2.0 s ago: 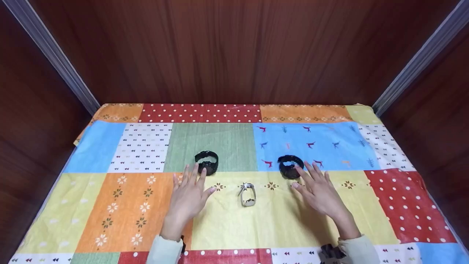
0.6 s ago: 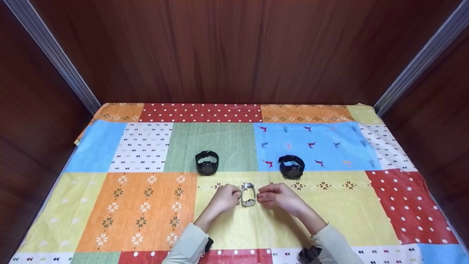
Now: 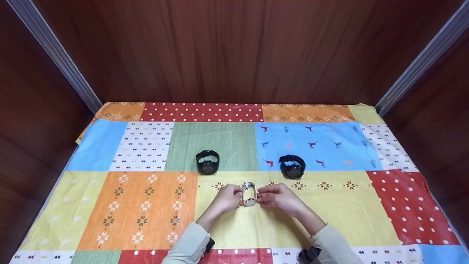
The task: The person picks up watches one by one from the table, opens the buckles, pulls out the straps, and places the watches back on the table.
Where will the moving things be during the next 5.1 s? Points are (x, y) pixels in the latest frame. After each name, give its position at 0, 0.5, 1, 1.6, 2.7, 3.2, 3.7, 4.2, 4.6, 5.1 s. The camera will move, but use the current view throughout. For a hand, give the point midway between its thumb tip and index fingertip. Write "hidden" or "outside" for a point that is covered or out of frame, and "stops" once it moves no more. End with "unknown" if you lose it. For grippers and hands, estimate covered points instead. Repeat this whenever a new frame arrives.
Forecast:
white-strap wristwatch: (249, 194) (250, 190) (250, 173) (251, 165) (254, 159) stops
left hand: (246, 193) (247, 186) (246, 169) (248, 162) (253, 155) (254, 157) (260, 153) stops
right hand: (263, 192) (264, 186) (264, 170) (264, 163) (263, 157) stops

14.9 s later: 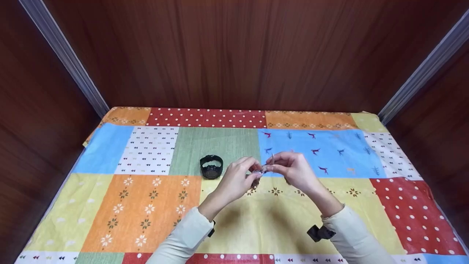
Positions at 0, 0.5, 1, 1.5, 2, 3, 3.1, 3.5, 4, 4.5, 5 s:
left hand: (265, 170) (264, 171) (266, 172) (267, 171) (267, 171) (262, 171) (263, 171) (264, 170) (259, 163) (254, 160) (251, 164)

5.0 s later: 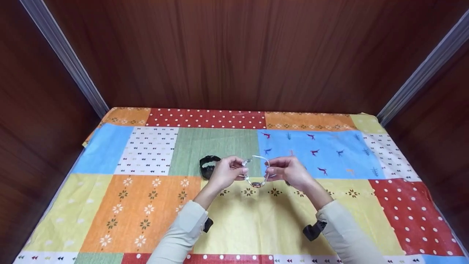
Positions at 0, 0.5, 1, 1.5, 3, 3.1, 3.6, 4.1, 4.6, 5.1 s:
white-strap wristwatch: (256, 172) (254, 182) (252, 183) stops
left hand: (251, 165) (249, 175) (248, 176) (246, 175) (241, 168) (241, 167) (248, 167) (260, 167) (270, 170) (275, 170)
right hand: (269, 166) (267, 176) (264, 177) (266, 177) (278, 166) (279, 166) (292, 166) (304, 168) (310, 168) (312, 169)

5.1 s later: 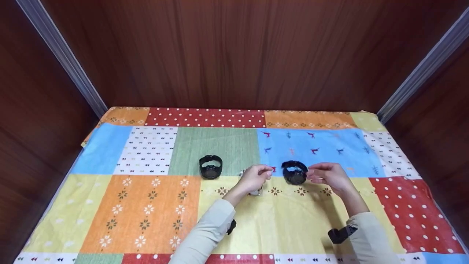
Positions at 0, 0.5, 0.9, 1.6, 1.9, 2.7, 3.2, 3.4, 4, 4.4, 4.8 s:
black wristwatch: (295, 172) (295, 172) (295, 172) (295, 172) (295, 173) (294, 174) (293, 173) (292, 172) (283, 169) (274, 169) (265, 169)
left hand: (275, 169) (279, 166) (285, 167) (288, 170) (289, 170) (289, 171) (287, 170) (285, 169) (275, 166) (266, 167) (257, 167)
right hand: (312, 167) (315, 169) (315, 171) (312, 173) (312, 174) (309, 176) (311, 174) (310, 172) (300, 169) (291, 170) (282, 170)

